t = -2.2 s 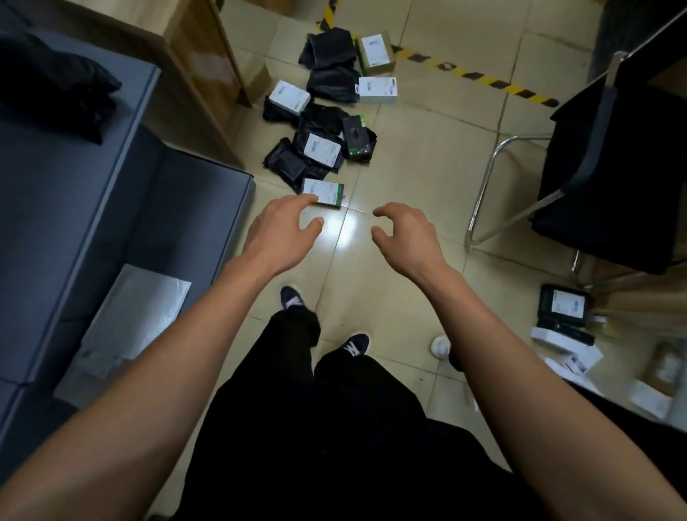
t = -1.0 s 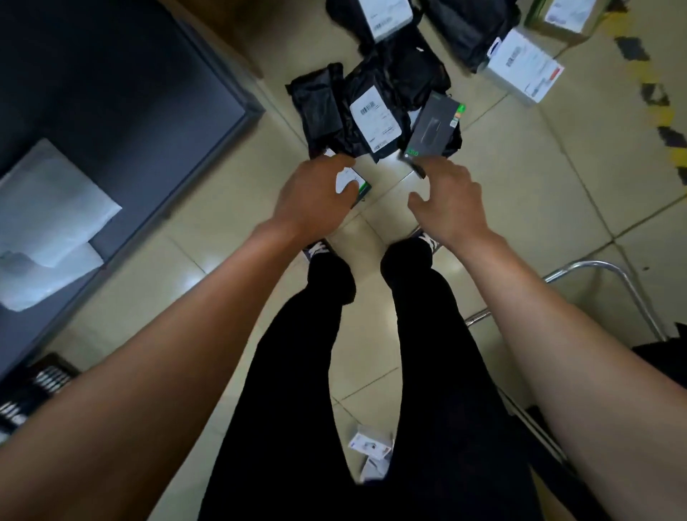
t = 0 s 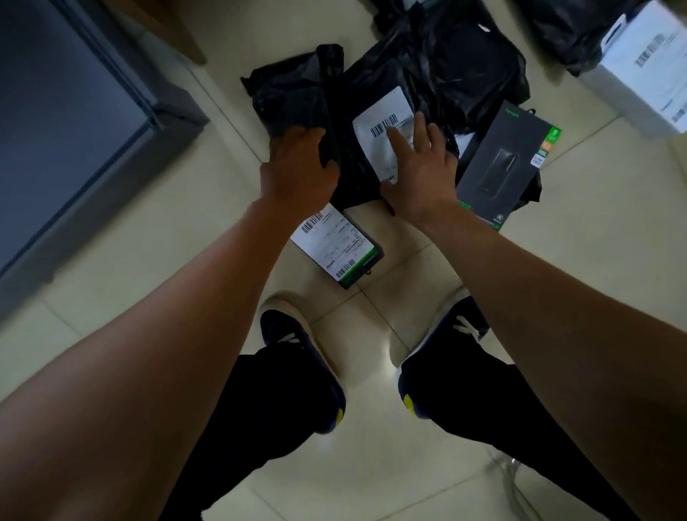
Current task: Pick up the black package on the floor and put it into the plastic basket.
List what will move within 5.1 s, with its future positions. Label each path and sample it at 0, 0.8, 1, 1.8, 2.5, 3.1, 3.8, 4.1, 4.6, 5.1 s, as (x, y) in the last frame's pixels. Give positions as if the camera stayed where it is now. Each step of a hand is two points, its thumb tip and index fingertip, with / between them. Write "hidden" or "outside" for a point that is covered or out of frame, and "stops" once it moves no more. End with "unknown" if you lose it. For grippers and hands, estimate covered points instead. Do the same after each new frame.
narrow black package with white label: (301, 116) (305, 121) (306, 119) (327, 113) (294, 142) (303, 148) (306, 136) (311, 134) (229, 196) hidden
wide black package with white label: (386, 120) (386, 120) (386, 120) (386, 120) (386, 120) (405, 114) (403, 110) (409, 114) (487, 125) hidden
left hand: (328, 162)/(317, 131) (347, 152)/(302, 120) (340, 143)/(294, 107) (344, 145)/(313, 118) (278, 152)/(253, 128) (352, 169)/(307, 121) (351, 160)/(308, 109) (351, 153)/(317, 108) (316, 238)/(227, 136) unknown
right hand: (388, 184)/(396, 127) (396, 181)/(402, 119) (394, 182)/(403, 116) (378, 166)/(363, 159) (325, 179)/(320, 157) (398, 174)/(406, 111) (395, 160)/(407, 110) (395, 162)/(411, 111) (426, 218)/(477, 105) unknown

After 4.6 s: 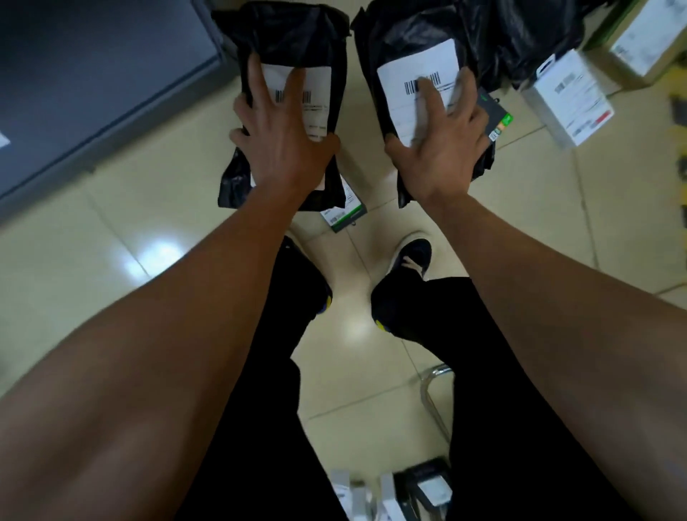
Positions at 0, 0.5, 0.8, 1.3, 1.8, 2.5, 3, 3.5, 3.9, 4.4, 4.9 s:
narrow black package with white label: (288, 107) (130, 276) outside hidden outside outside outside outside outside outside outside
wide black package with white label: (421, 91) (503, 52) hidden hidden hidden outside outside outside outside outside outside
left hand: (332, 139)/(297, 72) (281, 295)/(130, 179) outside unknown
right hand: (390, 139)/(424, 85) (412, 212)/(475, 43) unknown

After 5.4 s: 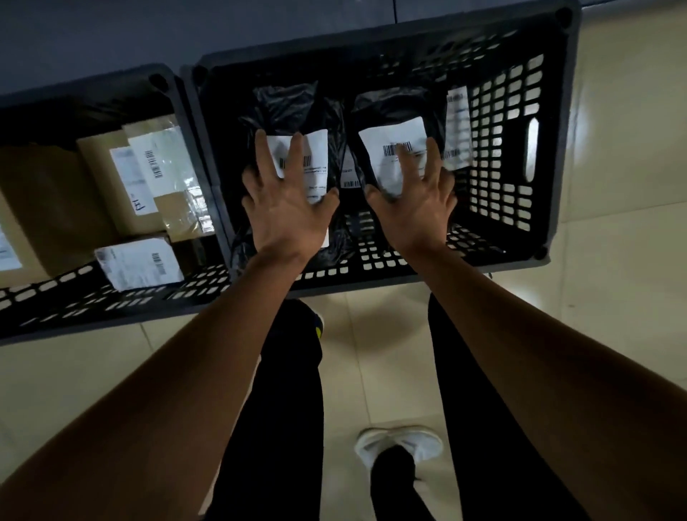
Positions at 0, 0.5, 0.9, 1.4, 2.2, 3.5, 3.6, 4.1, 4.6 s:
narrow black package with white label: (296, 172) (287, 157) (288, 160) (290, 153) (298, 189) (298, 189) (298, 189) hidden hidden
wide black package with white label: (395, 159) (367, 146) (367, 151) (365, 150) (370, 179) (370, 179) (370, 179) hidden hidden
left hand: (334, 190)/(292, 137) (322, 176)/(289, 136) (316, 206)/(300, 165) (323, 207)/(308, 161) (388, 161)/(366, 104) unknown
right hand: (368, 187)/(402, 145) (333, 167)/(360, 131) (364, 199)/(356, 162) (356, 207)/(344, 167) (522, 242)/(510, 221) unknown

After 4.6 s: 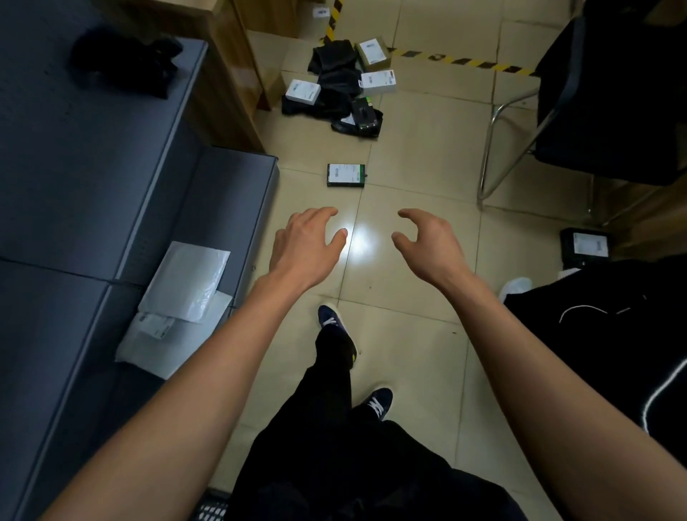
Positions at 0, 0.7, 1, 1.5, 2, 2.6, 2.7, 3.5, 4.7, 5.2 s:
left hand: (341, 227)/(333, 210) (397, 63)/(390, 55) (435, 8)/(424, 3) outside outside outside outside (353, 36)/(348, 43) (339, 75)/(333, 79) (340, 80)/(335, 85)
right hand: (398, 233)/(402, 211) (440, 79)/(442, 68) (476, 26)/(474, 18) outside outside outside outside (367, 31)/(361, 35) (346, 69)/(348, 65) (345, 80)/(346, 75)

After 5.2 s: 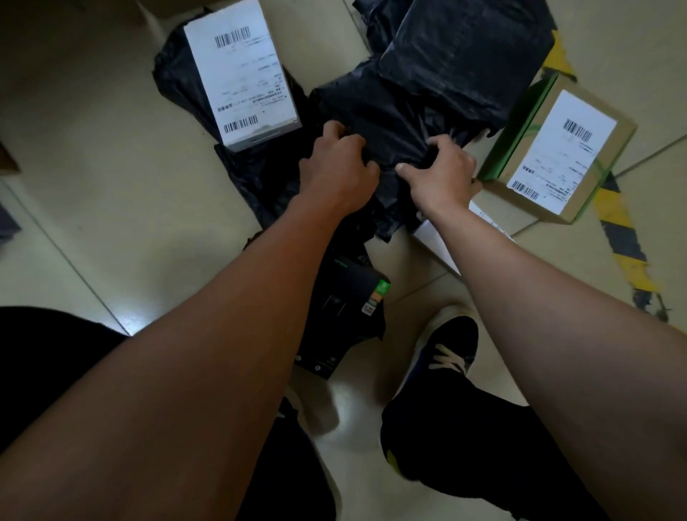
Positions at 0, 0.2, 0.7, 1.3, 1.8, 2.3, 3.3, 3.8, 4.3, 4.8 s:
long black plastic mailer: (376, 142) (373, 147) (364, 153) (363, 143) (348, 145) (354, 154) (361, 155) stops
short black plastic mailer: (467, 52) (467, 52) (467, 52) (467, 52) (467, 52) (467, 52) (460, 82) (435, 93) (482, 122) (483, 119)
left hand: (373, 159)/(361, 146) (372, 165)/(360, 149) (362, 162)/(367, 153) (362, 149)/(350, 123) (324, 144)/(312, 120) (328, 178)/(325, 127) (380, 191)/(381, 166) (388, 166)/(391, 135) (396, 185)/(400, 148) (404, 186)/(395, 147)
right hand: (398, 160)/(426, 142) (399, 169)/(423, 154) (382, 181)/(388, 164) (376, 187)/(397, 150) (367, 199)/(369, 173) (424, 162)/(426, 128) (471, 158)/(476, 139) (463, 161)/(467, 162) (526, 170)/(522, 165) (419, 151)/(485, 100)

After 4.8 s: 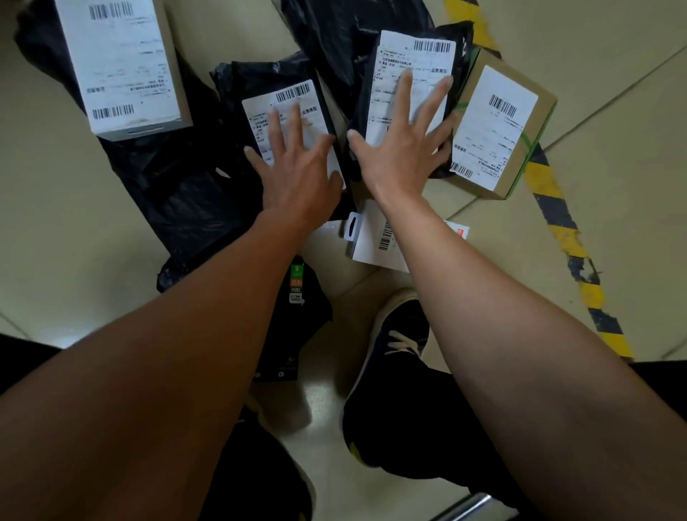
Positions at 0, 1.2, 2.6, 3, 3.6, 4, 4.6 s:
long black plastic mailer: (288, 137) (239, 136) hidden hidden hidden hidden hidden
short black plastic mailer: (410, 99) (542, 97) hidden hidden hidden hidden hidden
left hand: (339, 173)/(326, 132) (326, 182)/(287, 79) unknown
right hand: (350, 135)/(410, 78) (412, 183)/(467, 84) unknown

